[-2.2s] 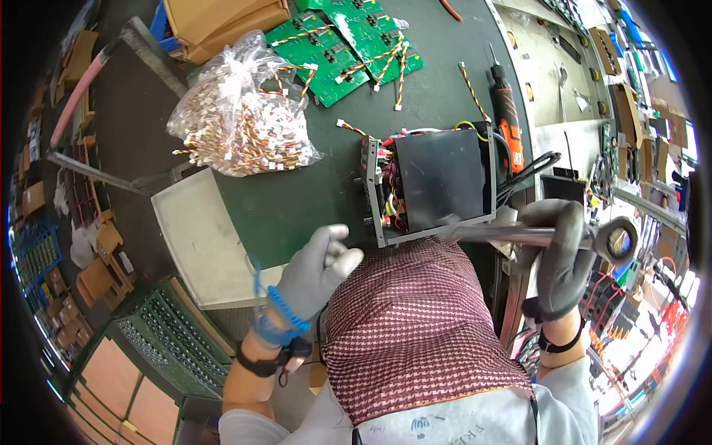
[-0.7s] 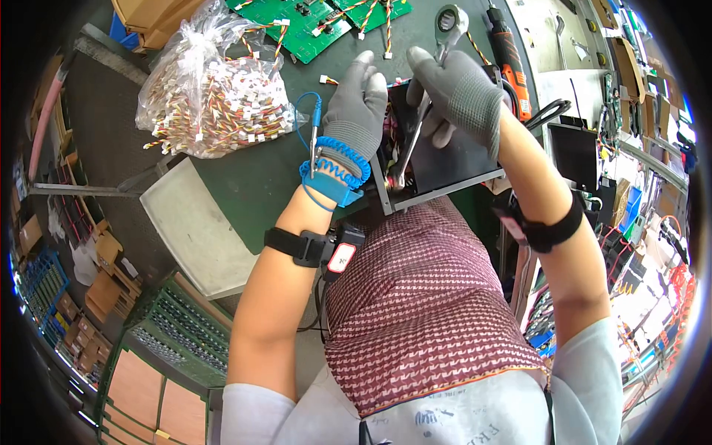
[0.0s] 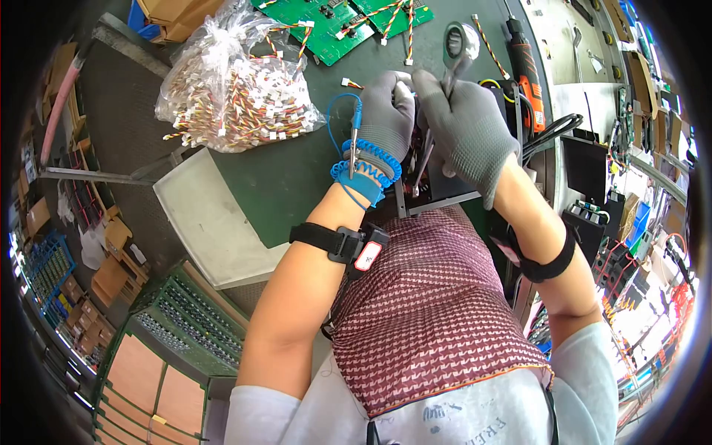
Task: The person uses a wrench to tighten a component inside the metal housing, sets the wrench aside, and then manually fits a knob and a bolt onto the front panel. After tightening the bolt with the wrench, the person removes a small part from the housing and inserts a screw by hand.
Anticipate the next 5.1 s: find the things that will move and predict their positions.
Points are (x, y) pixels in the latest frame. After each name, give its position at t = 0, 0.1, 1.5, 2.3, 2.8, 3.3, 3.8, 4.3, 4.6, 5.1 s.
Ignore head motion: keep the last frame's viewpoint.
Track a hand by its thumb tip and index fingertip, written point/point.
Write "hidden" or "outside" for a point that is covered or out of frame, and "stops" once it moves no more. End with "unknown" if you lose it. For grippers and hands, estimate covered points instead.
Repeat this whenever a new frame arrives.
black metal housing with front panel: (451, 150) (451, 149) (461, 160) (483, 173) (475, 168) (474, 167) (471, 165) (472, 167) (469, 166) (476, 161)
silver ratcheting combination wrench: (439, 111) (440, 108) (452, 120) (487, 123) (515, 195) (493, 226) (480, 236) (446, 257) (455, 241) (485, 225)
left hand: (402, 85)/(405, 82) (404, 85)/(404, 79) (417, 132)/(378, 92) (430, 146)/(411, 97) (429, 143)/(414, 94) (427, 143)/(413, 96) (427, 142)/(412, 98) (426, 142)/(411, 98) stops
right hand: (421, 75)/(423, 107) (420, 74)/(424, 112) (449, 42)/(452, 67) (488, 50)/(492, 82) (545, 150)/(522, 197) (538, 221)/(500, 255) (537, 242)/(497, 267) (454, 296)/(443, 288) (489, 268)/(464, 277) (487, 200)/(472, 233)

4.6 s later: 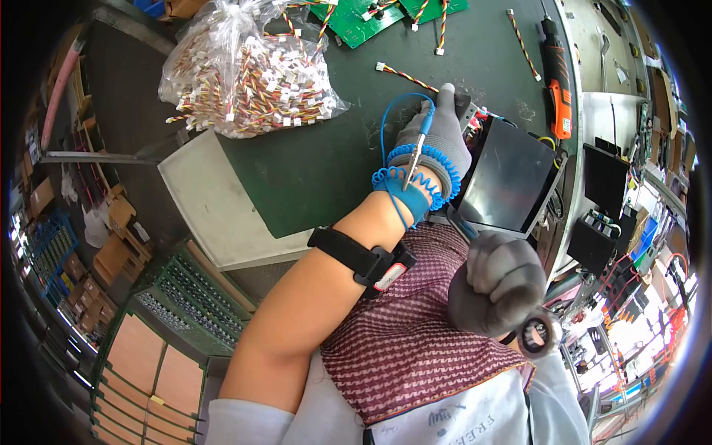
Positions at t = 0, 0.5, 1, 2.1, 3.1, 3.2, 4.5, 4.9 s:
black metal housing with front panel: (501, 174) (503, 167) (504, 170) (489, 173) (490, 183) (491, 178) (495, 169) (492, 165)
silver ratcheting combination wrench: (489, 265) (520, 248) (500, 258) (502, 132) (520, 161) (526, 160) (525, 142) (514, 138)
left hand: (451, 140)/(437, 92) (449, 143)/(439, 91) (447, 143)/(442, 92) (451, 142)/(445, 89) (461, 151)/(456, 99) (459, 149)/(455, 98) (454, 132)/(450, 80) (454, 132)/(448, 82)
right hand: (523, 300)/(492, 301) (529, 225)/(504, 252) (430, 294)/(462, 278) (520, 47)/(538, 87) (546, 91)/(548, 134) (548, 95)/(549, 136) (555, 63)/(563, 105) (543, 61)/(553, 98)

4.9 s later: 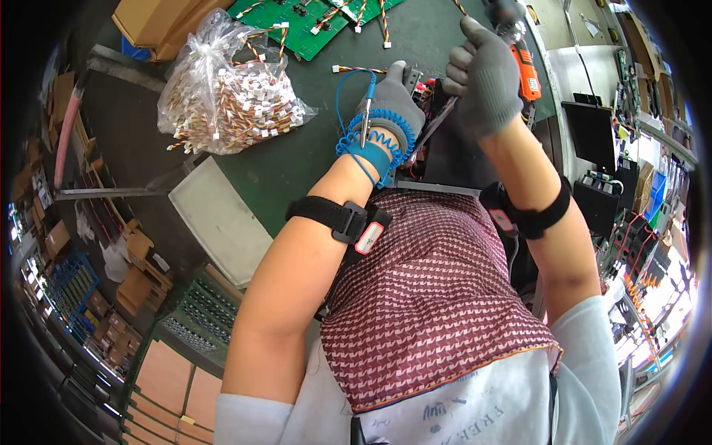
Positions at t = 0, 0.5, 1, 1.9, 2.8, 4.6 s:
silver ratcheting combination wrench: (454, 100) (476, 129) (495, 143) (462, 212) (450, 108) (465, 178)
right hand: (463, 22)/(479, 51) (476, 74)/(477, 101) (549, 79)/(541, 117) (438, 191)/(445, 194) (446, 49)/(449, 62) (414, 166)/(423, 164)

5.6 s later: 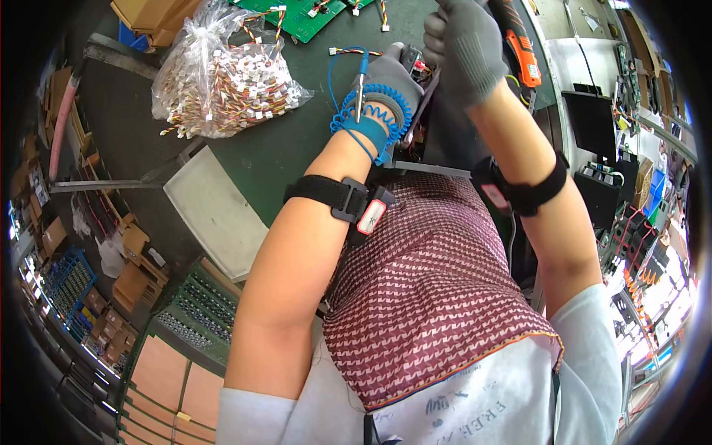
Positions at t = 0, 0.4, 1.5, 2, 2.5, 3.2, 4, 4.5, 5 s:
black metal housing with front panel: (453, 117) (462, 118) (455, 120) (459, 118) (447, 117) (440, 108) (444, 111) (463, 114) (463, 114)
silver ratcheting combination wrench: (434, 80) (467, 198) (450, 86) (561, 102) (439, 24) (447, 36) stops
left hand: (422, 86)/(398, 52) (409, 87)/(397, 51) (411, 87)/(396, 53) (409, 92)/(391, 50) (356, 170)/(349, 145) (361, 163)/(363, 137) (369, 165)/(372, 138) (375, 168)/(373, 150) (375, 156)/(370, 143)
right hand: outside/(447, 10) (418, 171)/(435, 159) (451, 16)/(456, 54) (617, 70)/(584, 54) (418, 10)/outside (413, 155)/(407, 145) (405, 152)/(408, 141) (414, 154)/(414, 143) (419, 148)/(419, 143)

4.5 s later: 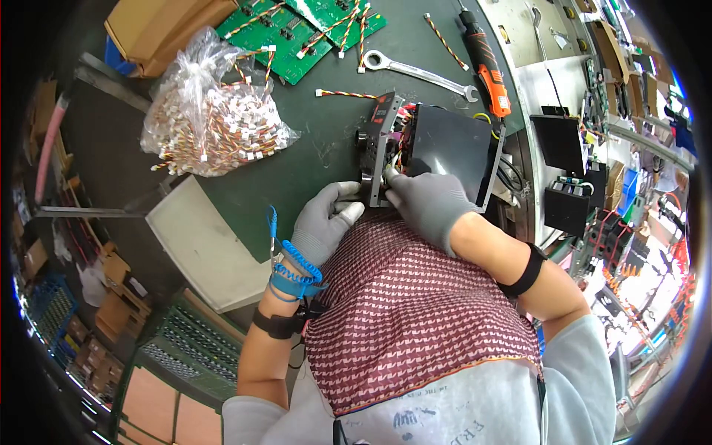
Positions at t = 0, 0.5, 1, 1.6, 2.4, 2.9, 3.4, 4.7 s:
right hand: (393, 193)/(392, 182) (398, 188)/(396, 183) (385, 191)/(392, 188) (389, 194)/(400, 187) (389, 190)/(396, 178) (395, 196)/(395, 189) (392, 193)/(393, 185) (390, 217)/(393, 212)

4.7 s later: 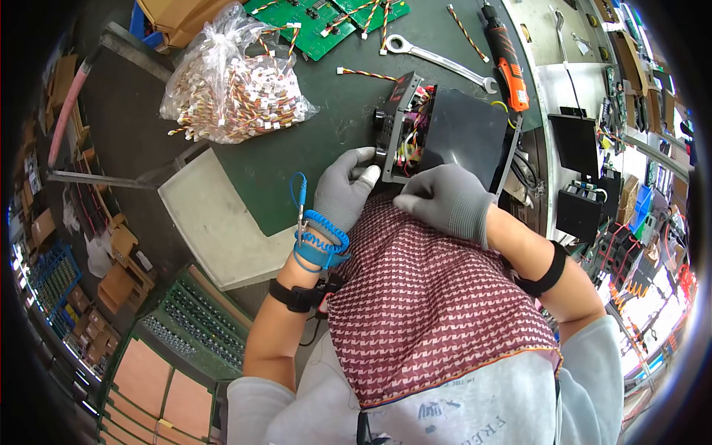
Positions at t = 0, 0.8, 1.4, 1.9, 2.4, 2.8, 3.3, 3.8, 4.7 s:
left hand: (375, 171)/(370, 153) (375, 170)/(369, 153) (375, 169)/(369, 152) (376, 170)/(373, 156) (375, 170)/(373, 155) (376, 171)/(371, 156) (394, 179)/(371, 137) (393, 178)/(373, 137) (414, 151)/(379, 138)
right hand: (405, 191)/(408, 189) (412, 168)/(408, 155) (415, 165)/(414, 160) (406, 168)/(415, 167) (403, 172)/(406, 168) (428, 139)/(422, 128) (416, 140)/(413, 126) (419, 131)/(414, 132) (568, 42)/(568, 47)

